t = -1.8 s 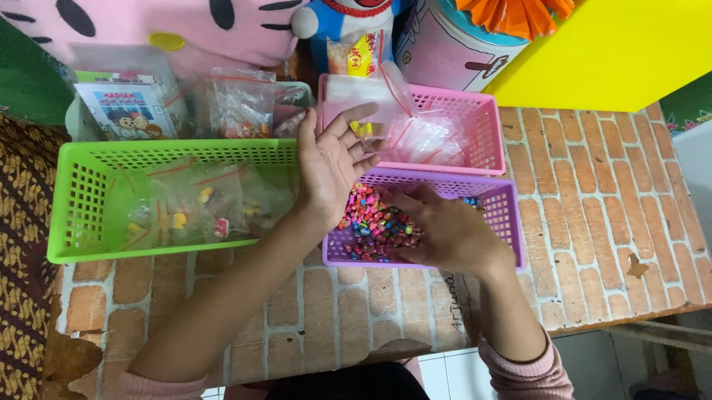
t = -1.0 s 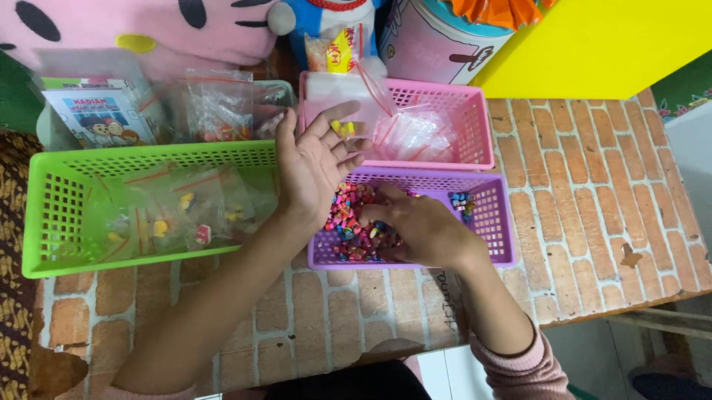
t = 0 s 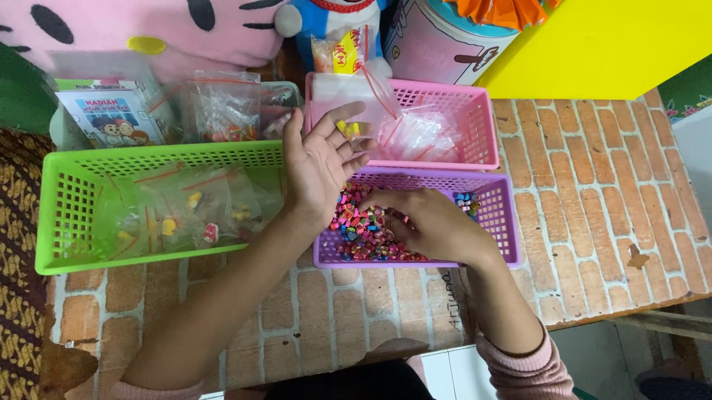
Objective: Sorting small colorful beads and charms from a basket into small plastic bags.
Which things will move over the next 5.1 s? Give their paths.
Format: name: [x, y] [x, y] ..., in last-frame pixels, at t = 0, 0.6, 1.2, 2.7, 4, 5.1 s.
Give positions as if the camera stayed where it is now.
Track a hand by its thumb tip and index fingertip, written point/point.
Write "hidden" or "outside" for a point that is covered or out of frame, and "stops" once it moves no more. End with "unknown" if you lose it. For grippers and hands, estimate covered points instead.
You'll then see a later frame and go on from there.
left hand: [294, 112]/[358, 105] [296, 113]/[360, 106] [297, 114]/[358, 108] [334, 123]/[351, 106] stops
right hand: [384, 224]/[359, 210] [393, 214]/[362, 203] [388, 210]/[369, 214] [448, 209]/[446, 219] [392, 191]/[379, 184] [393, 207]/[379, 201]

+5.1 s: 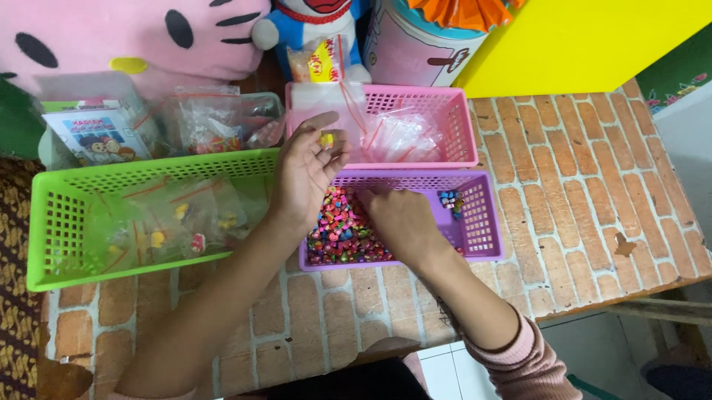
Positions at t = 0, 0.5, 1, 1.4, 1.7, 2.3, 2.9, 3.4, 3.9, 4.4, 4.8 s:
small clear zip bag with yellow charms: [340, 116] [342, 117] [342, 117] [359, 124] [378, 134] [382, 143] [401, 156] [386, 182] [386, 184] [384, 186] [390, 179]
small yellow charm bead: hidden [352, 210] [358, 218] [397, 156] [445, 142] [422, 151] [435, 162] [413, 180] [405, 176] hidden hidden
left hand: [315, 131]/[331, 116] [315, 131]/[331, 116] [315, 132]/[333, 116] [325, 135]/[341, 120] [347, 143]/[361, 127] [370, 160]/[371, 142] [395, 194]/[379, 127] [398, 180]/[407, 180] [395, 182]/[399, 178] [390, 170]/[400, 176] [380, 169]/[410, 157]
right hand: [378, 208]/[364, 204] [360, 210]/[349, 202] [370, 218]/[352, 208] [408, 165]/[397, 156] [446, 144]/[447, 135] [423, 155]/[418, 147] [436, 159]/[437, 157] [414, 181]/[414, 182] [405, 180]/[408, 174] [405, 173]/[390, 163] [410, 179]/[396, 168]

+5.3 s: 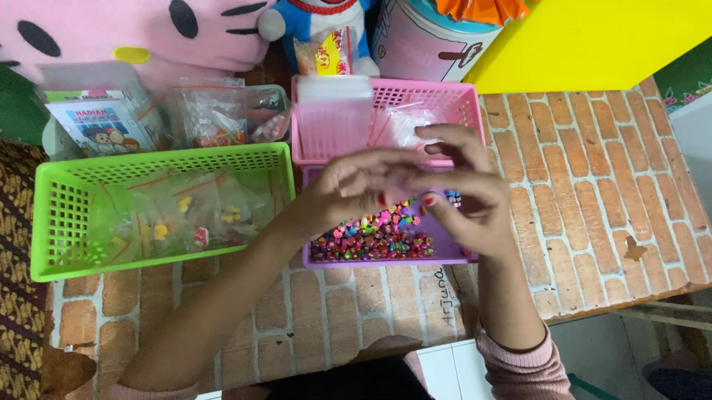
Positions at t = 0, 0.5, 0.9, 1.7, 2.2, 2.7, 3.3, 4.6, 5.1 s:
small clear zip bag with yellow charms: [394, 183] [366, 161] [369, 162] [367, 160] stops
left hand: [395, 203]/[428, 157] [386, 165]/[367, 106] [388, 170]/[369, 110] [387, 168]/[370, 112] [386, 165]/[370, 113] stops
right hand: [422, 191]/[406, 183] [397, 199]/[391, 200] [409, 200]/[406, 202] [405, 216]/[405, 212] [469, 226]/[462, 219] [421, 224]/[420, 228] [397, 212]/[395, 214] [425, 201]/[424, 199] [414, 201]/[421, 202]

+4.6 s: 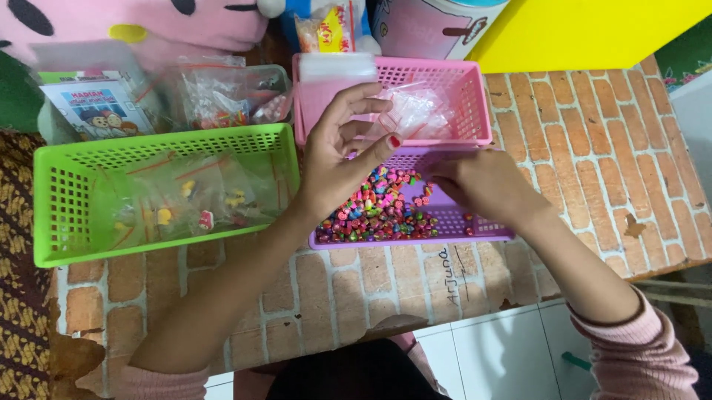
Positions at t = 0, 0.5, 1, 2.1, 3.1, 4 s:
right hand: [430, 182]/[428, 179] [418, 182]/[425, 184] [417, 185]/[408, 181] [473, 217]/[483, 220] [413, 193]/[395, 188] [432, 187]/[411, 182]

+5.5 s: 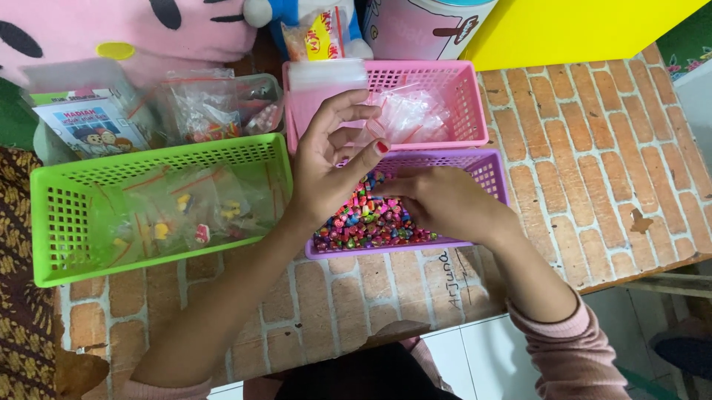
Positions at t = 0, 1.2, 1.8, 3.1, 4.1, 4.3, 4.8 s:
small clear zip bag with yellow charms: [364, 136] [353, 137] [348, 135] stops
left hand: [382, 142]/[364, 93] [362, 124]/[346, 87] [347, 120]/[343, 89] [351, 115]/[345, 86] stops
right hand: [406, 198]/[373, 199] [375, 225]/[366, 218] [470, 212]/[464, 206] [396, 209]/[341, 211] [425, 208]/[413, 206] [420, 210]/[407, 213] [408, 206]/[344, 200]

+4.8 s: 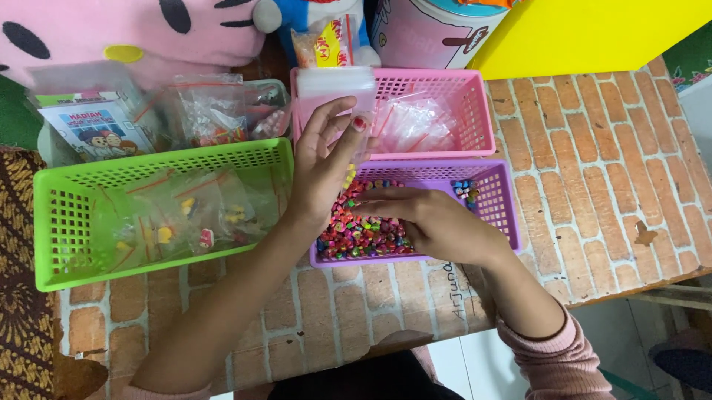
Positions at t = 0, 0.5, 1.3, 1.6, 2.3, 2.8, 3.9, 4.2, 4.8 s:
right hand: [414, 216]/[350, 208] [410, 222]/[370, 220] [405, 217]/[370, 214] [416, 215]/[366, 211] [419, 206]/[378, 199] [403, 239]/[362, 252] [402, 221]/[381, 194] [403, 228]/[380, 224] [421, 237]/[387, 237]

